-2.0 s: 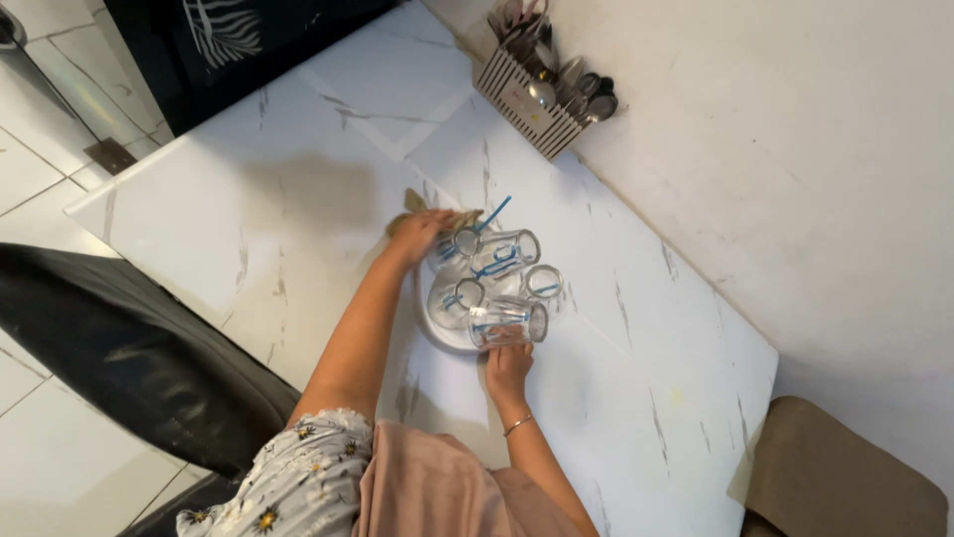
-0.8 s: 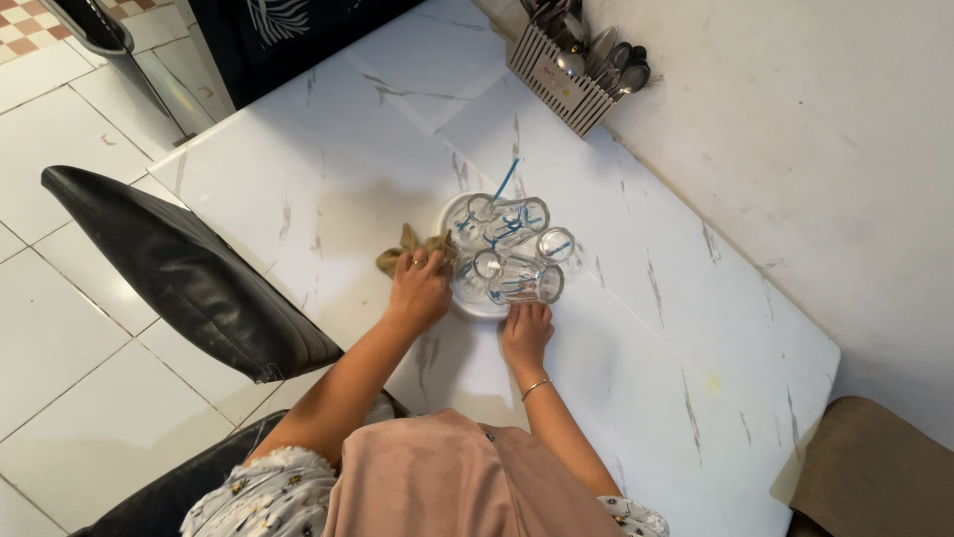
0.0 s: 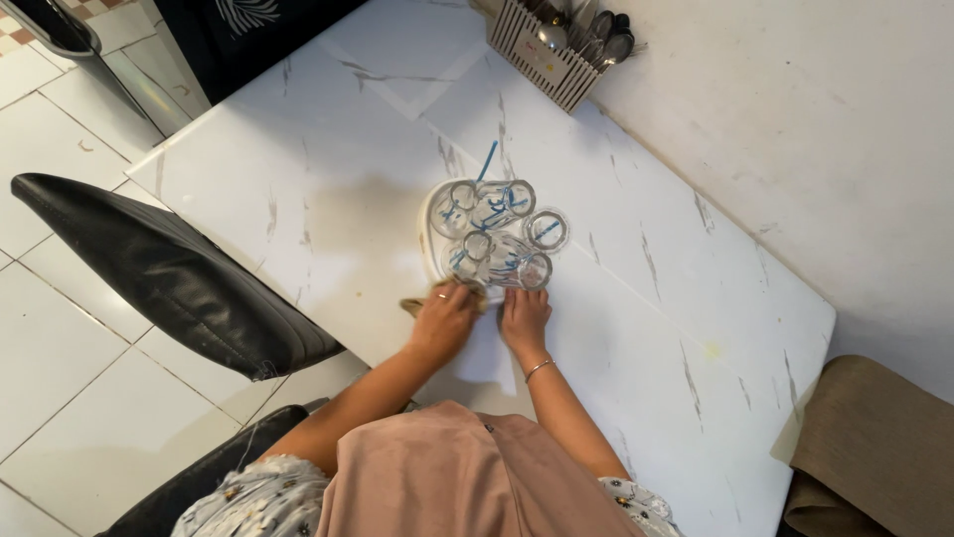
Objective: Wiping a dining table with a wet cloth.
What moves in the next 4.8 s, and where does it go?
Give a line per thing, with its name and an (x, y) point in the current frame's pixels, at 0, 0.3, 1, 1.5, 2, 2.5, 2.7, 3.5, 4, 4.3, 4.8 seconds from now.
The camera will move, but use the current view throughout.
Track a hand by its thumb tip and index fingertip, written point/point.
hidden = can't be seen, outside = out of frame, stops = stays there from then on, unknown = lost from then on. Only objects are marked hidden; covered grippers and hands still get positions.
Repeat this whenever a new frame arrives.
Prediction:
yellow-brown cloth: (444, 297) (420, 237) (439, 293) (499, 289) (505, 292) (467, 317) (486, 343) (495, 352) (503, 368) (504, 345) (501, 193)
white rack with drinking glasses: (484, 242) (483, 239) (479, 234) (471, 236) (471, 229) (469, 226) (468, 224) (419, 113) (418, 49) outside (424, 14)
left hand: (472, 316)/(473, 299) (431, 261)/(431, 245) (457, 307)/(455, 301) (505, 320)/(512, 313) (455, 304)/(457, 290) (456, 299)/(458, 289) (449, 288)/(449, 280) (420, 182)/(378, 143) (408, 108)/(374, 63) (401, 57)/(369, 1) (366, 36)/outside
right hand: (508, 290)/(509, 282) (509, 287)/(510, 284) (508, 285)/(512, 271) (512, 313)/(527, 284) (522, 261)/(522, 243) (488, 307)/(486, 295) (507, 324)/(504, 314) (516, 334)/(515, 324) (524, 348)/(522, 338) (529, 332)/(527, 323) (526, 185)/(529, 168)

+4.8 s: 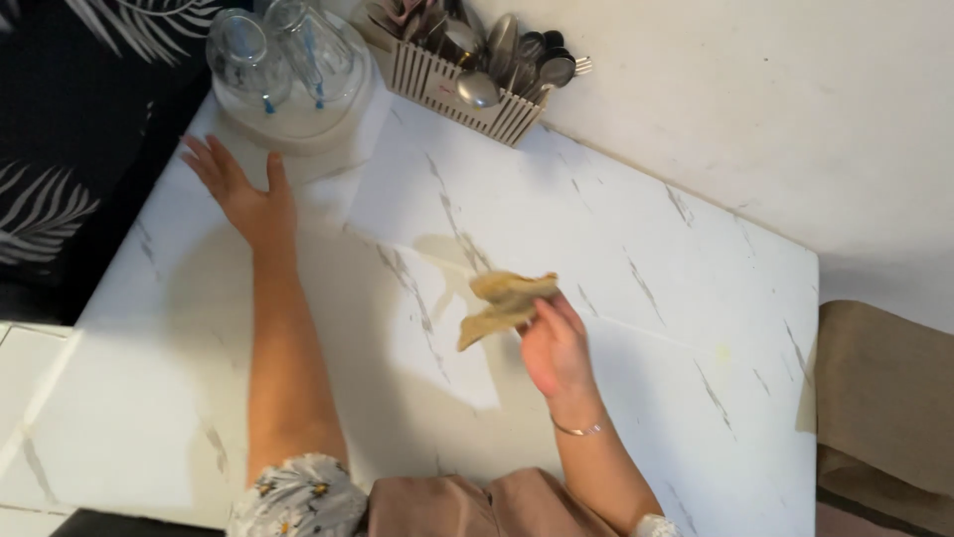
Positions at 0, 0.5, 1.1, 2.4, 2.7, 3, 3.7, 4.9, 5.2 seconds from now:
yellow-brown cloth: (505, 303) (444, 341) (589, 338) (190, 335) (331, 185) (583, 220) (541, 169) (519, 161) (485, 92)
slatted cutlery holder with utensils: (471, 82) (471, 82) (471, 82) (471, 82) (471, 82) (471, 82) (471, 82) (413, 155) (411, 163)
left hand: (278, 157)/(212, 132) (308, 350)/(295, 318) (611, 378)/(583, 336) (272, 301)/(183, 321) (404, 207)/(334, 185) (613, 276)/(582, 220) (576, 211)/(538, 165) (438, 226)/(428, 195) (430, 254)/(424, 224)
right hand: (541, 304)/(536, 281) (538, 300)/(538, 265) (612, 366)/(629, 339) (616, 366)/(628, 342) (613, 371)/(625, 347) (613, 373)/(625, 349) (610, 369)/(622, 346) (500, 192)/(503, 168) (466, 138)/(464, 121)

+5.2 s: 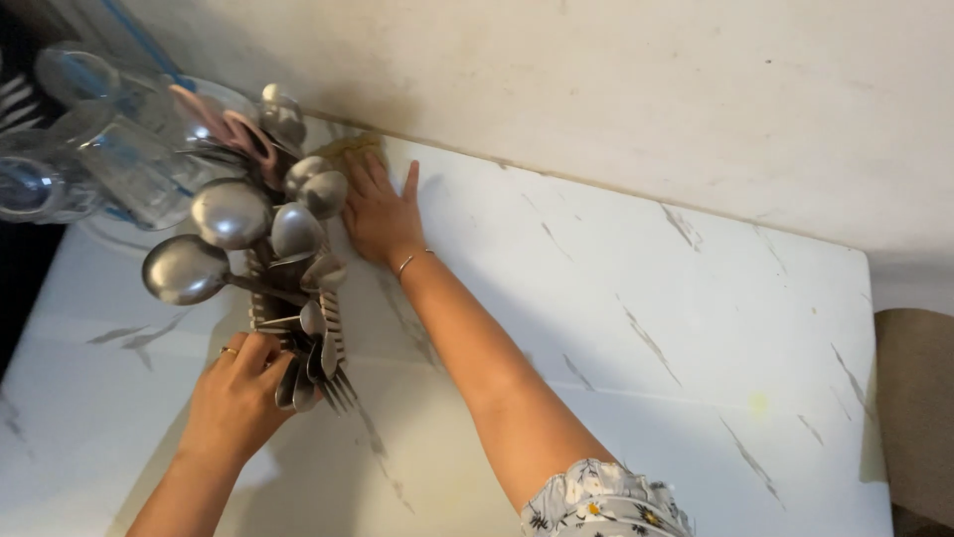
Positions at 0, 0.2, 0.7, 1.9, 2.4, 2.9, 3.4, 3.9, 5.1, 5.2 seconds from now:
yellow-brown cloth: (353, 152) (435, 164) (742, 260) (555, 247) (733, 284) (523, 231) (860, 235) (636, 279) (675, 446) (732, 458)
slatted cutlery holder with utensils: (286, 261) (296, 238) (370, 142) stops
left hand: (313, 394)/(293, 362) (344, 356)/(340, 336) (468, 191)/(466, 175) (294, 349)/(294, 338) (471, 314)/(423, 288) (480, 323)/(426, 304) (467, 322)/(426, 306) (479, 309)/(427, 295) (516, 293)/(465, 267) (495, 315)/(442, 297)
right hand: (347, 212)/(344, 187) (429, 208)/(425, 175) (708, 274)/(726, 251) (525, 282)/(532, 249) (687, 294)/(713, 269) (514, 278)/(503, 248) (830, 245)/(839, 225) (610, 331)/(620, 291) (660, 490)/(663, 454) (698, 493)/(716, 454)

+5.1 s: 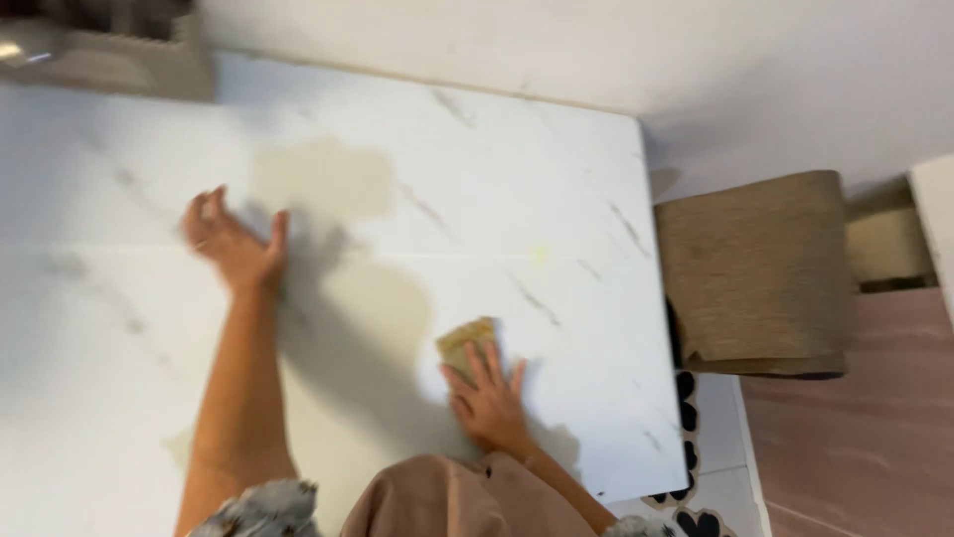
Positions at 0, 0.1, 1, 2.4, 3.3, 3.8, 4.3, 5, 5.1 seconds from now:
yellow-brown cloth: (468, 345) (517, 345) (26, 455) (211, 419) (619, 367) (175, 376) (312, 311) (526, 359) (455, 341)
left hand: (283, 219)/(216, 196) (253, 239)/(180, 225) outside outside outside outside outside outside outside
right hand: (457, 387)/(458, 355) (492, 382)/(505, 345) (46, 520)/(8, 474) (195, 512)/(195, 444) (577, 378)/(605, 354) (169, 458)/(163, 401) (311, 363)/(300, 326) (486, 384)/(510, 348) (413, 378)/(438, 336)

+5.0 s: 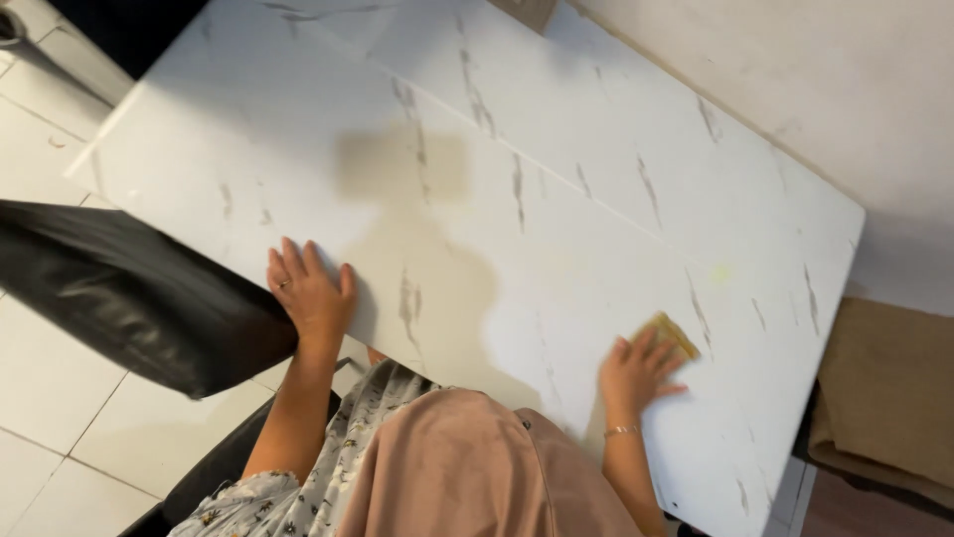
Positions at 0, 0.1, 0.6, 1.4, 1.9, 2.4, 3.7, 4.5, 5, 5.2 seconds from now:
yellow-brown cloth: (666, 339) (619, 286) (284, 202) (464, 72) (308, 208) (455, 191) (273, 50) (616, 251) (605, 97) (762, 192)
left hand: (342, 267)/(308, 242) (340, 272)/(303, 251) (329, 301)/(293, 280) (341, 310)/(306, 289) (325, 302)/(287, 283) (501, 243)/(462, 199) (358, 73)/(300, 50) (593, 295)/(612, 258) (638, 152)/(609, 108) (766, 255)/(764, 204)
right hand: (620, 339)/(654, 325) (569, 296)/(606, 277) (292, 253)/(275, 222) (430, 103)/(452, 70) (303, 270)/(290, 232) (556, 259)/(572, 237) (557, 277)/(579, 256) (720, 448)/(745, 451) (742, 434)/(778, 442) (746, 440)/(784, 447)

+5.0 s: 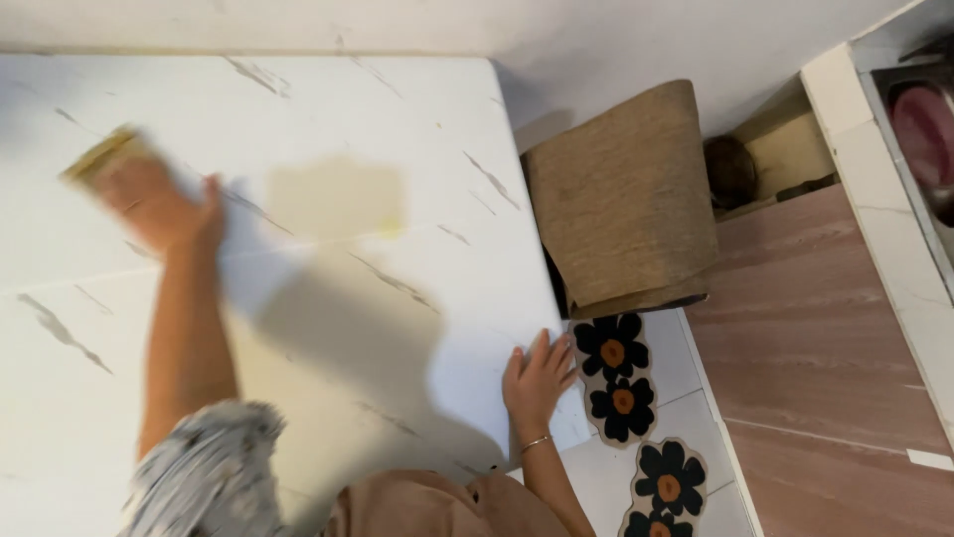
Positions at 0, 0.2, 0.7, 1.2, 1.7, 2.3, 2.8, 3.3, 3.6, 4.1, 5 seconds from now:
yellow-brown cloth: (109, 158) (374, 129) (438, 277) (54, 131) (329, 114) (513, 155) (571, 346) (514, 390) (79, 423) (108, 437) outside
left hand: (218, 182)/(140, 158) (429, 182)/(389, 137) (453, 335)/(442, 286) (144, 142)/(77, 121) (390, 149)/(345, 118) (535, 194)/(525, 169) (596, 400)/(581, 374) (517, 463)/(517, 406) (169, 451)/(101, 420) (212, 470)/(142, 436) outside
right hand: (518, 353)/(549, 333) (522, 356)/(554, 334) (532, 368)/(561, 345) (529, 376)/(560, 356) (524, 378)/(553, 351) (534, 376)/(560, 352) (646, 491)/(672, 485) (623, 478)/(645, 466) (506, 387)/(523, 365) (476, 374)/(499, 354) (509, 397)/(522, 380)

